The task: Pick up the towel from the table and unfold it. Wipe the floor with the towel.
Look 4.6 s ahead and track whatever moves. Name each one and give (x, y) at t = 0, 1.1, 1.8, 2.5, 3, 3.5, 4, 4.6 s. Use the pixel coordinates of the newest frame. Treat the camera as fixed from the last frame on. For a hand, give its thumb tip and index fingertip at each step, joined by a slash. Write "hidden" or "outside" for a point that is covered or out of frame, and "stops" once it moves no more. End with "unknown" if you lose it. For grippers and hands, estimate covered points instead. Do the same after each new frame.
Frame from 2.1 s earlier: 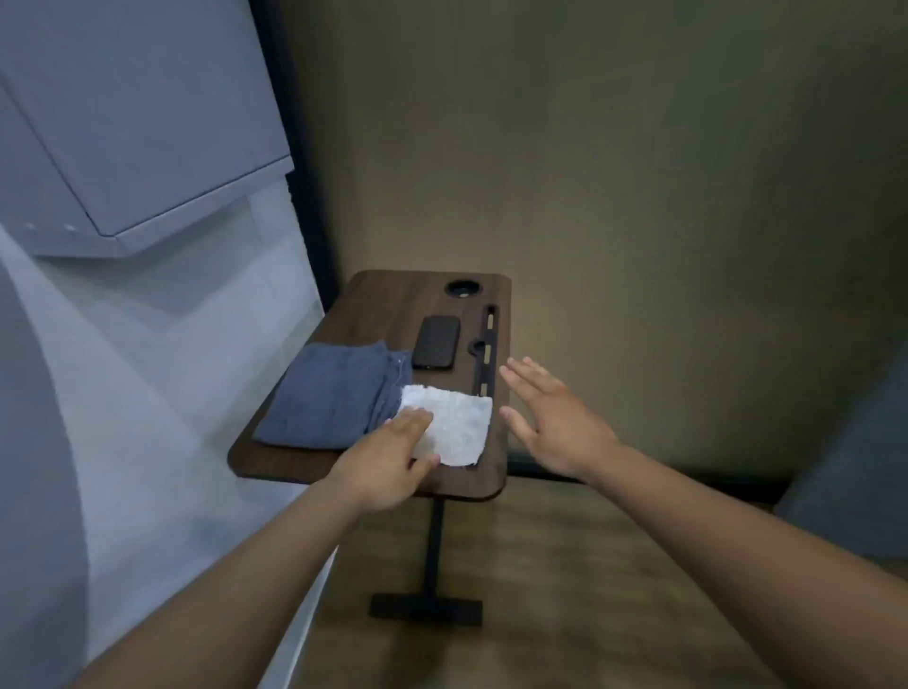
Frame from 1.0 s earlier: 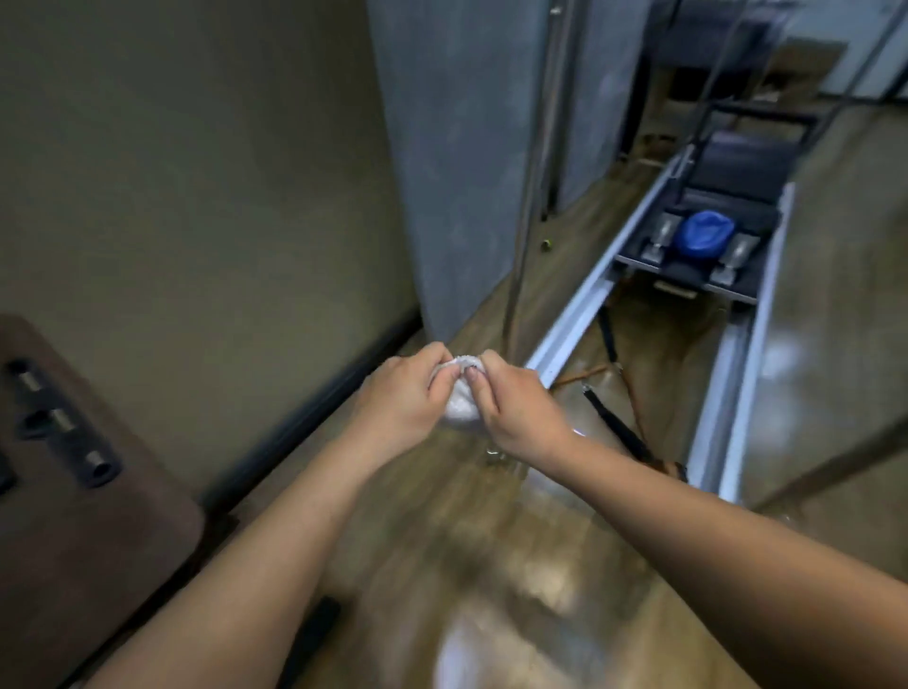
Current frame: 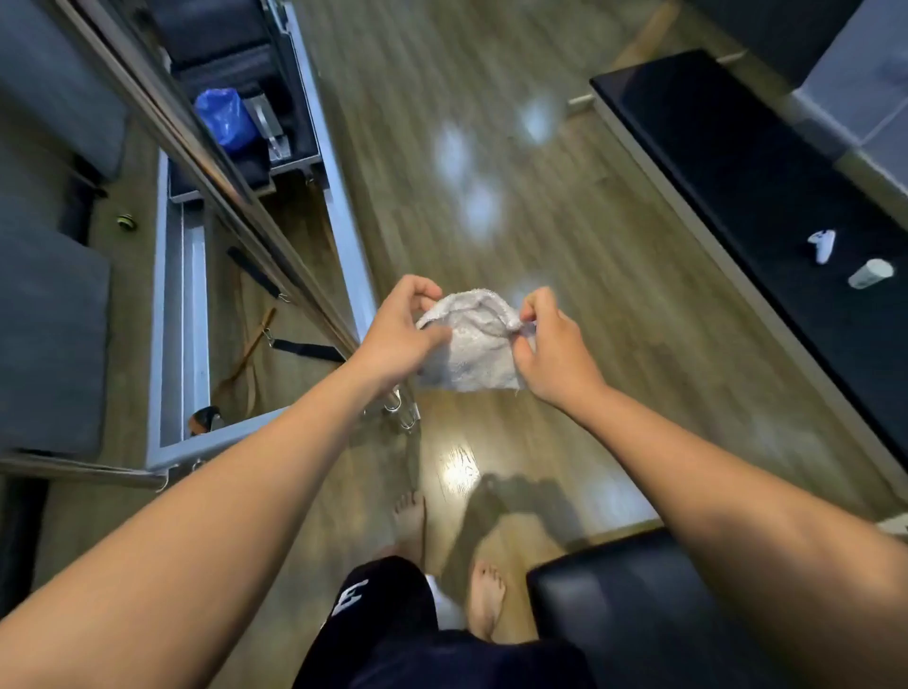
small white towel: (472, 341) (449, 336) (475, 357) (466, 365) (473, 392) (466, 384) (468, 396) (460, 389)
left hand: (440, 330)/(437, 305) (436, 345)/(448, 337) (484, 357)/(479, 355) (422, 374)/(428, 375) (454, 396)/(444, 390) (461, 387)/(450, 374) (463, 399)/(449, 388) (454, 395)/(440, 383)
right hand: (525, 342)/(519, 324) (474, 334)/(457, 322) (477, 364)/(475, 358) (496, 343)/(493, 341) (496, 382)/(488, 375) (484, 393)/(472, 384) (482, 395)/(471, 391) (475, 389)/(461, 385)

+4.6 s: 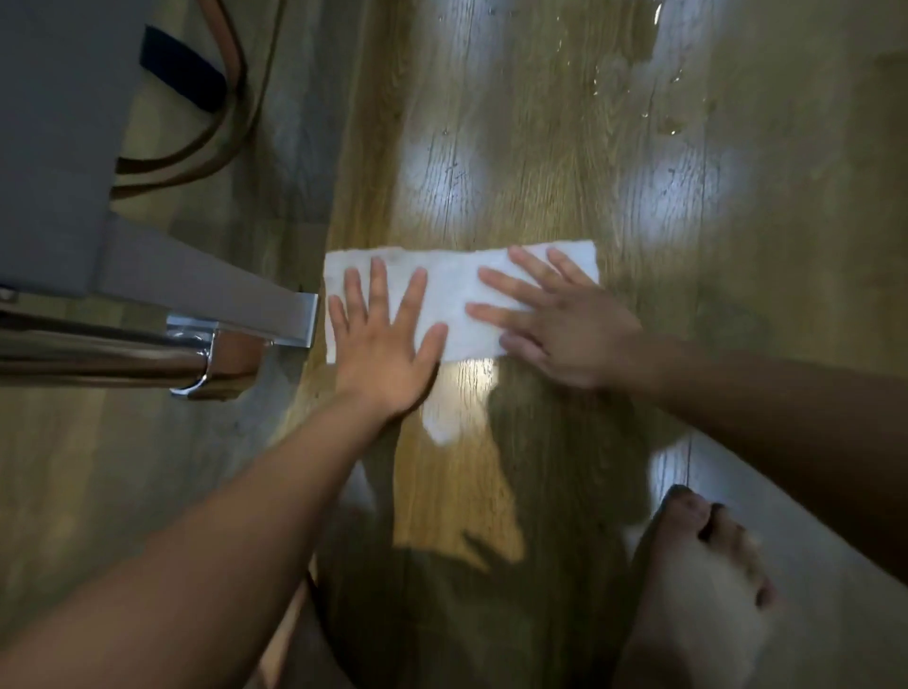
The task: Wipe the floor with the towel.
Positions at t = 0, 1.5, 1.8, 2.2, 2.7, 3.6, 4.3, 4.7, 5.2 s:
small white towel: (461, 304) (582, 347) (586, 296) (577, 338) (548, 238) (506, 226) (494, 186) (493, 137) (491, 54)
left hand: (436, 314)/(413, 260) (586, 377)/(555, 313) (591, 307)/(559, 237) (575, 372)/(543, 306) (555, 270)/(522, 199) (501, 264)/(469, 204) (495, 219)/(465, 159) (503, 169)/(466, 103) (496, 87)/(462, 32)
right hand: (503, 327)/(473, 293) (629, 383)/(598, 339) (642, 315)/(609, 273) (620, 393)/(592, 343) (587, 275)/(558, 232) (534, 286)/(521, 243) (535, 211)/(512, 179) (537, 157)/(516, 126) (527, 71)/(510, 45)

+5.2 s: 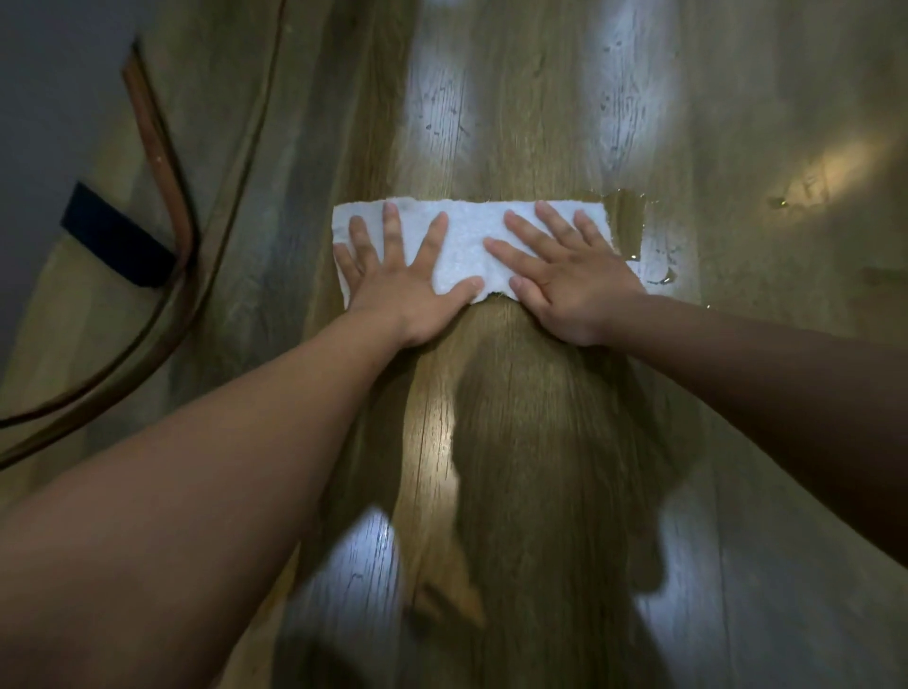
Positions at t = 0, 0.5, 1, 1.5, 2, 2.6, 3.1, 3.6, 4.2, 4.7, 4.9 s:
small white towel: (472, 250) (455, 284) (491, 264) (592, 259) (626, 264) (656, 258) (666, 248) (648, 227) (536, 268) (556, 300) (567, 273)
left hand: (478, 283)/(441, 221) (439, 288)/(412, 231) (490, 250)/(477, 196) (594, 252)/(591, 192) (638, 263)/(625, 199) (647, 251)/(632, 191) (627, 268)/(622, 208) (494, 244)/(473, 200) (480, 245)/(474, 214) (513, 248)/(516, 276) (564, 254)/(544, 274)
right hand: (513, 279)/(492, 238) (486, 328)/(473, 284) (532, 362)/(520, 305) (622, 375)/(618, 318) (683, 371)/(671, 322) (729, 312)/(705, 310) (683, 262)/(713, 209) (632, 218)/(707, 190) (519, 302)/(520, 243) (571, 255)/(542, 229) (588, 236)/(581, 198)

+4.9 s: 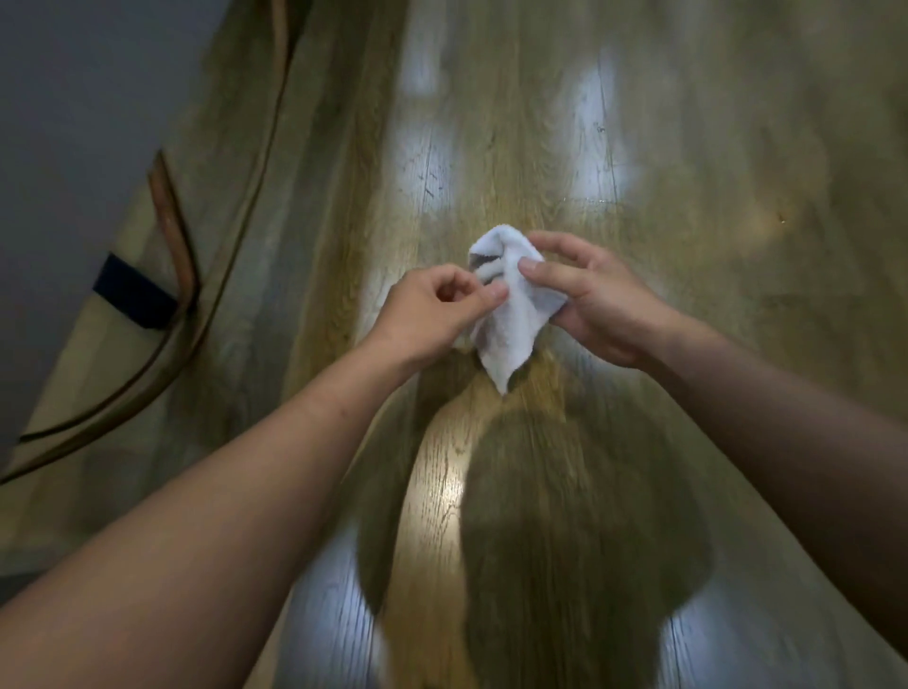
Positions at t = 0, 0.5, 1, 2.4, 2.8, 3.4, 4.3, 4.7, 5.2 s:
small white towel: (508, 301) (530, 305) (513, 293) (479, 360) (557, 268) (454, 273) (395, 352) (440, 342) (547, 660)
left hand: (502, 285)/(490, 302) (510, 264)/(506, 287) (483, 282)/(457, 271) (473, 357)/(473, 348) (426, 350)/(418, 310) (396, 355)/(394, 315) (401, 358)/(386, 330) (427, 383)/(421, 369) outside/(561, 687)
right hand: (520, 270)/(518, 242) (553, 272)/(543, 260) (567, 249)/(566, 253) (496, 344)/(480, 320) (555, 291)/(564, 270) (465, 300)/(461, 283) (415, 350)/(394, 353) (464, 393)/(445, 366) outside/(561, 661)

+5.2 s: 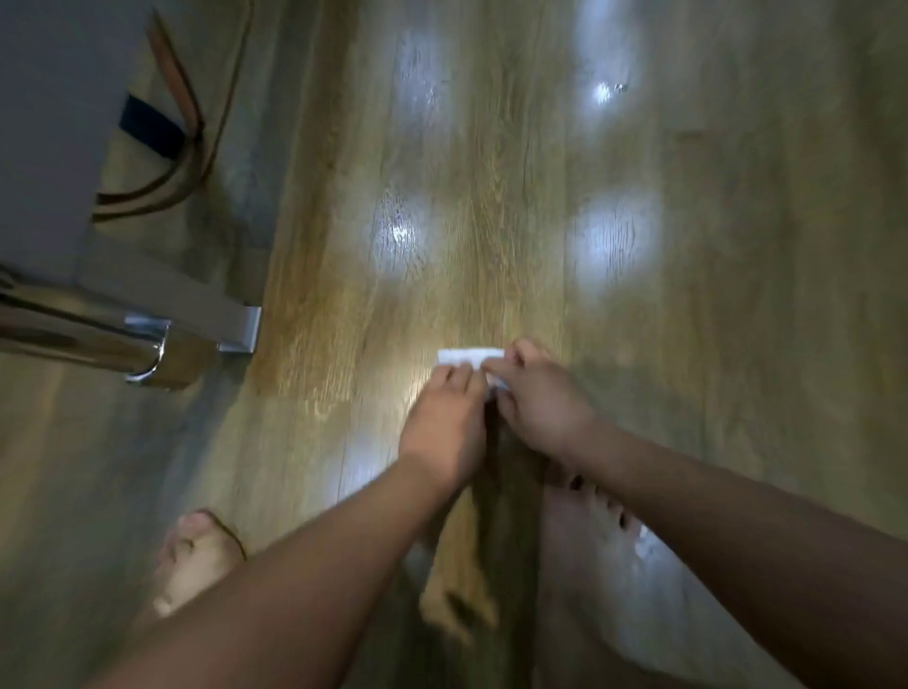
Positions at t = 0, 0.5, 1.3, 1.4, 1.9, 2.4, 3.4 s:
small white towel: (472, 368) (519, 240) (575, 339) (651, 341) (803, 359) outside outside
left hand: (476, 412)/(483, 389) (525, 291)/(524, 239) (543, 389)/(531, 296) (539, 392)/(535, 295) (613, 415)/(631, 312) (661, 442)/(655, 335) (838, 479)/(852, 366)
right hand: (498, 388)/(484, 373) (550, 258)/(535, 232) (606, 380)/(605, 357) (663, 378)/(662, 352) (797, 381)/(800, 350) outside outside

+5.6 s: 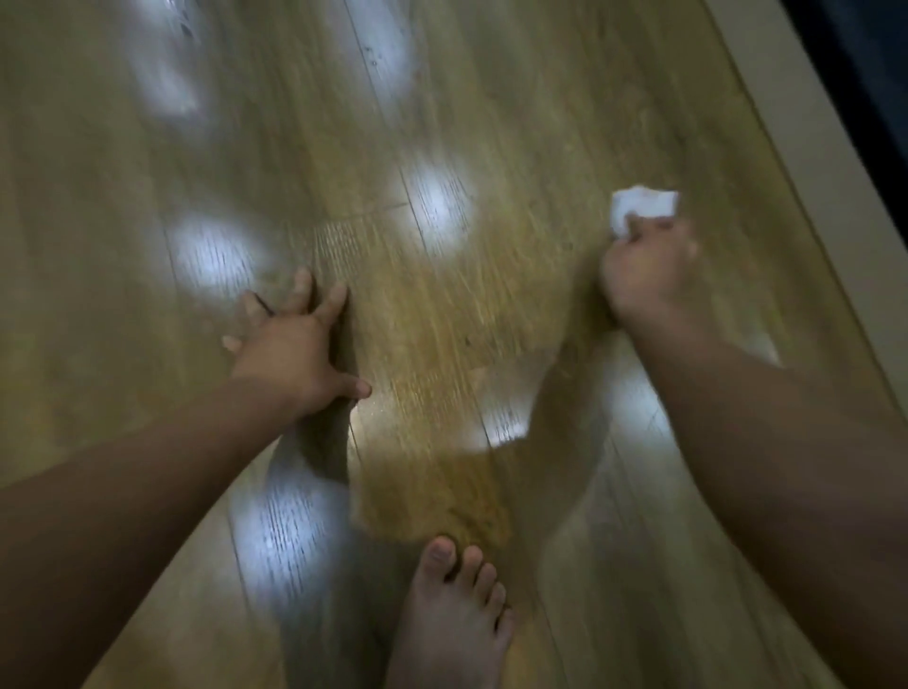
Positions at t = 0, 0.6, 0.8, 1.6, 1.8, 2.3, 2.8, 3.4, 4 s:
small white towel: (643, 213) (623, 209) (324, 266) (436, 198) (737, 122) (418, 185) (513, 116) (486, 80) (574, 55)
left hand: (359, 403)/(335, 288) (364, 381)/(277, 268) (361, 375)/(279, 251) (390, 297)/(328, 176) (387, 295)/(351, 176) (386, 294)/(347, 184) (391, 294)/(346, 188) (346, 290)/(285, 187) (346, 296)/(300, 210)
right hand: (623, 250)/(630, 224) (567, 255)/(574, 247) (335, 328)/(320, 298) (468, 243)/(449, 217) (736, 174)/(731, 166) (484, 213)/(467, 180) (514, 173)/(509, 137) (472, 126)/(474, 110) (559, 90)/(559, 94)

